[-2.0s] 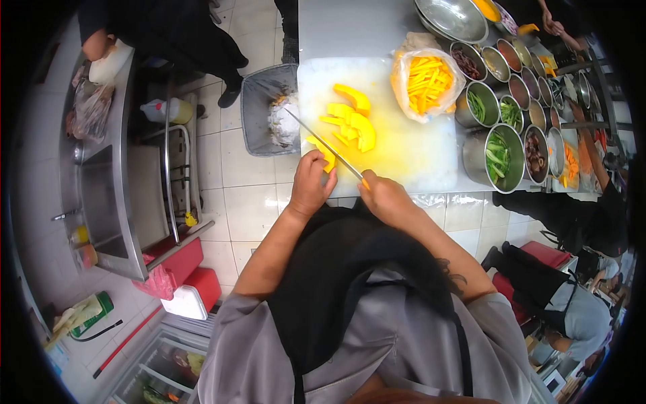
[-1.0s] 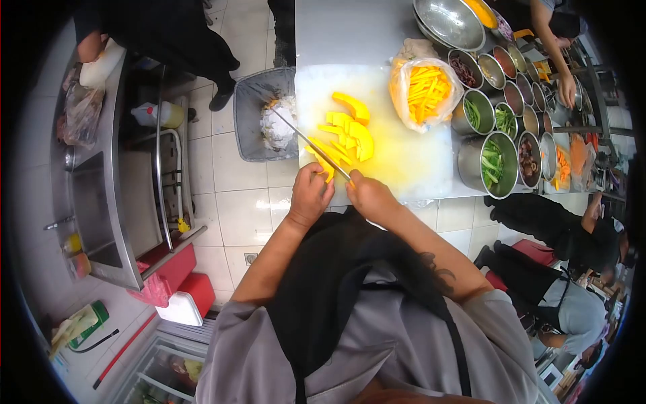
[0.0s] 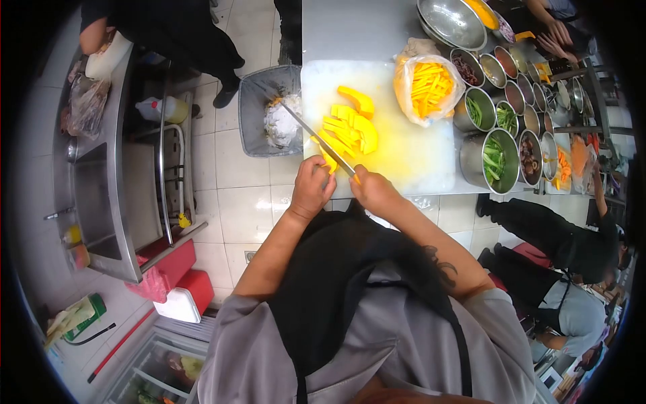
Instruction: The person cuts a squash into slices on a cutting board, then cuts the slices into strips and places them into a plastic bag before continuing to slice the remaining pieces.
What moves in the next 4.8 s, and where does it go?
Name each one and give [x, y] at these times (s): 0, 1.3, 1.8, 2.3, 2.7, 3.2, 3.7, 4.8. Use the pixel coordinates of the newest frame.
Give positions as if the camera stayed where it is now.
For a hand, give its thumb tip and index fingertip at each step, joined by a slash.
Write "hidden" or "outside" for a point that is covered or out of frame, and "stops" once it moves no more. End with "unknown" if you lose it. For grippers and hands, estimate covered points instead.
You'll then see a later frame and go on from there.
chef's knife with yellow handle: [328, 149] [326, 153] [331, 152] [333, 149] [338, 152] [323, 162] [327, 153] [322, 152]
yellow squash slice: [328, 161] [328, 163] [323, 163] [325, 162] [324, 162] [301, 164] [325, 160] [323, 160]
left hand: [333, 177]/[330, 166] [331, 180]/[330, 170] [327, 175]/[322, 167] [327, 173]/[327, 155] [327, 169]/[326, 153] [310, 171]/[297, 159] [327, 173]/[321, 161] [327, 174]/[324, 162]

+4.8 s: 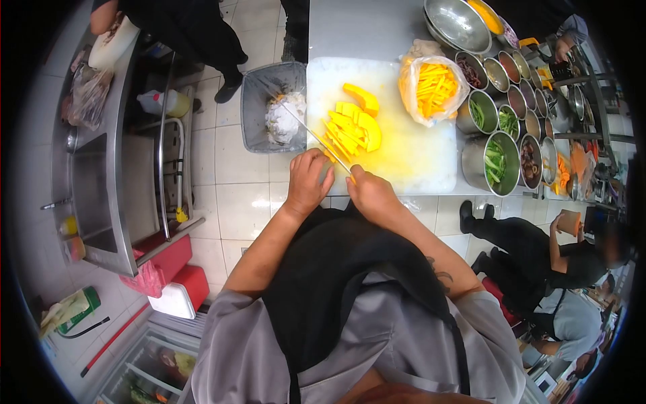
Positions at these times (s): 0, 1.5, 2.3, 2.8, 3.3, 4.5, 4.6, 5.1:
chef's knife with yellow handle: [326, 147] [349, 147] [372, 145] [420, 166] [411, 190] [406, 171] stops
bunch of yellow squash strips: [342, 137] [342, 137] [342, 137] [342, 137] [349, 138] [353, 138] [355, 139] [353, 149]
left hand: [331, 170]/[328, 157] [351, 179]/[357, 156] [330, 90]/[316, 74] [355, 119]/[356, 102] [359, 140]/[352, 117] [365, 146]/[359, 125] [366, 148]/[360, 126] [361, 159]/[357, 129]
right hand: [349, 181]/[355, 180] [374, 186]/[378, 172] [394, 189]/[398, 173] [428, 211]/[433, 198] [429, 231]/[429, 224] [427, 209]/[431, 207] stops

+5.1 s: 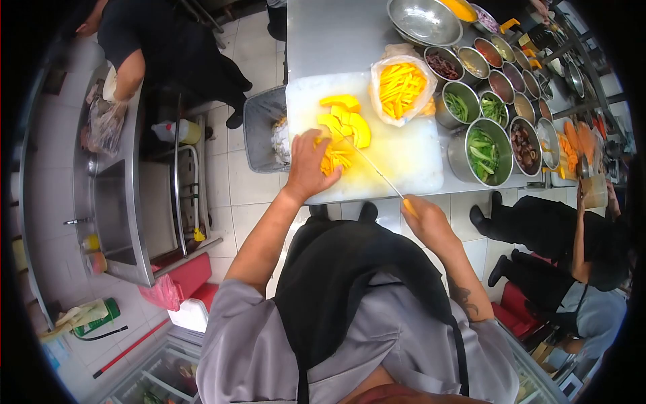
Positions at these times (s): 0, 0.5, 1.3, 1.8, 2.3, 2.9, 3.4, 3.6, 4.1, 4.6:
chef's knife with yellow handle: [380, 174] [384, 189] [381, 186] [370, 189] [371, 190] [442, 132] [424, 170] [401, 195] [377, 206] [429, 175]
bunch of yellow squash strips: [332, 159] [327, 153] [330, 144] [331, 149] [331, 143] [406, 74] hidden hidden hidden hidden
left hand: [337, 166]/[328, 138] [341, 161]/[313, 136] [340, 150]/[326, 133] [338, 153]/[327, 138] [337, 144]/[326, 129] [408, 75]/[405, 63] [320, 143]/[312, 136] [314, 170]/[304, 163] [318, 168]/[311, 166] [386, 104]/[379, 99]
right hand: [405, 211]/[408, 206] [411, 226]/[412, 216] [399, 204]/[399, 210] [383, 204]/[384, 209] [381, 205]/[381, 209] [444, 154]/[440, 158] [443, 196]/[439, 200] [421, 214]/[418, 219] [396, 218]/[397, 224] [445, 201]/[439, 204]

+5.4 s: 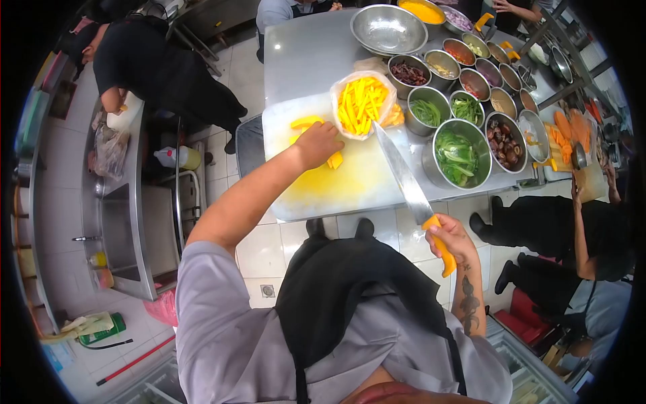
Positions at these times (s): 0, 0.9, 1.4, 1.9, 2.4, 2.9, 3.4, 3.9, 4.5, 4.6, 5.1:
chef's knife with yellow handle: [415, 196] [331, 185] [295, 179] [283, 171] [278, 172] [280, 170] [275, 174] [275, 173] [271, 171] [277, 173] [277, 177]
yellow squash slice: [334, 157] [280, 177] [279, 176] [279, 177] [278, 177] [278, 177] [276, 177] [278, 179] [276, 180] [277, 181] [270, 184]
left hand: [326, 150]/[335, 146] [276, 182]/[278, 166] [278, 180]/[271, 178] [279, 182]/[271, 180] [279, 180]/[272, 178] [278, 179]/[272, 178] [275, 179]/[271, 179] [278, 183]/[273, 182] [279, 183]/[272, 181] [279, 183]/[272, 181] [276, 191]/[268, 183]
right hand: [429, 225]/[427, 230] [345, 210]/[347, 210] [316, 202]/[320, 196] [303, 193]/[311, 189] [299, 195]/[308, 192] [298, 191]/[306, 187] [295, 196]/[304, 192] [293, 194]/[302, 190] [293, 195]/[302, 191] [296, 194]/[305, 190] [297, 200]/[304, 197]

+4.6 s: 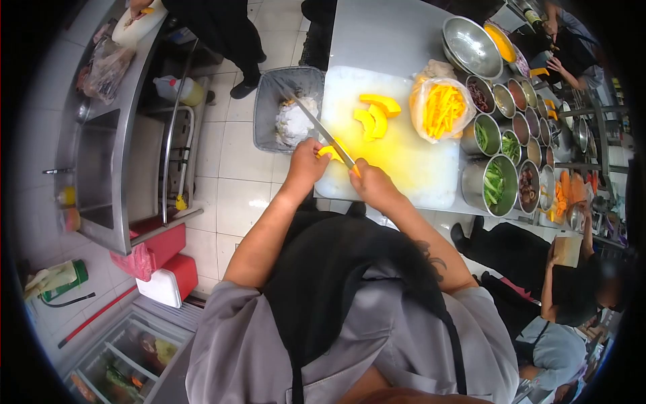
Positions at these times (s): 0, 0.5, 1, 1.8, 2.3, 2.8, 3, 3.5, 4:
chef's knife with yellow handle: [333, 143] [332, 148] [344, 148] [333, 144] [328, 147] [325, 146] [325, 146] [345, 145] [347, 150]
yellow squash slice: [329, 151] [329, 155] [333, 154] [333, 154] [330, 155] [330, 157] [328, 158] [343, 154] [343, 153]
left hand: [327, 154]/[319, 148] [328, 163]/[323, 153] [329, 166]/[328, 152] [331, 167]/[329, 160] [331, 167]/[329, 161] [328, 168]/[326, 160] [328, 168]/[327, 159] [335, 171]/[340, 154] [335, 175]/[344, 156]

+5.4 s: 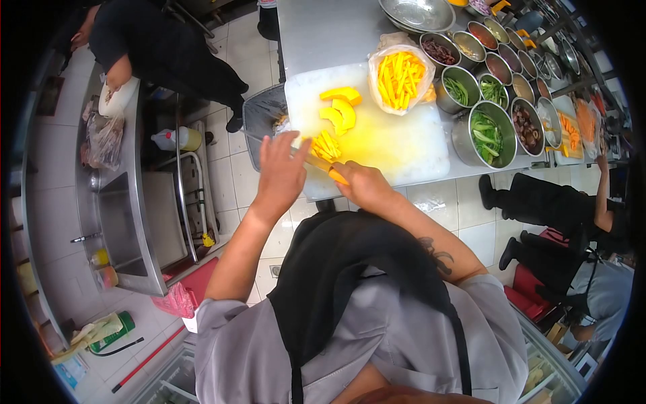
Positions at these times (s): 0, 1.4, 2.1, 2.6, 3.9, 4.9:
chef's knife with yellow handle: [308, 159] [387, 182] [382, 191] [368, 187] [407, 189] [420, 195]
left hand: [298, 163]/[306, 143] [342, 153]/[336, 137] [338, 149]/[330, 136] [328, 146]/[320, 135] [335, 172]/[325, 163] [348, 125]/[341, 113]
right hand: [338, 184]/[336, 168] [400, 199]/[396, 203] [389, 201]/[388, 206] [375, 199]/[381, 205] [427, 211]/[430, 213] [430, 222]/[430, 224]

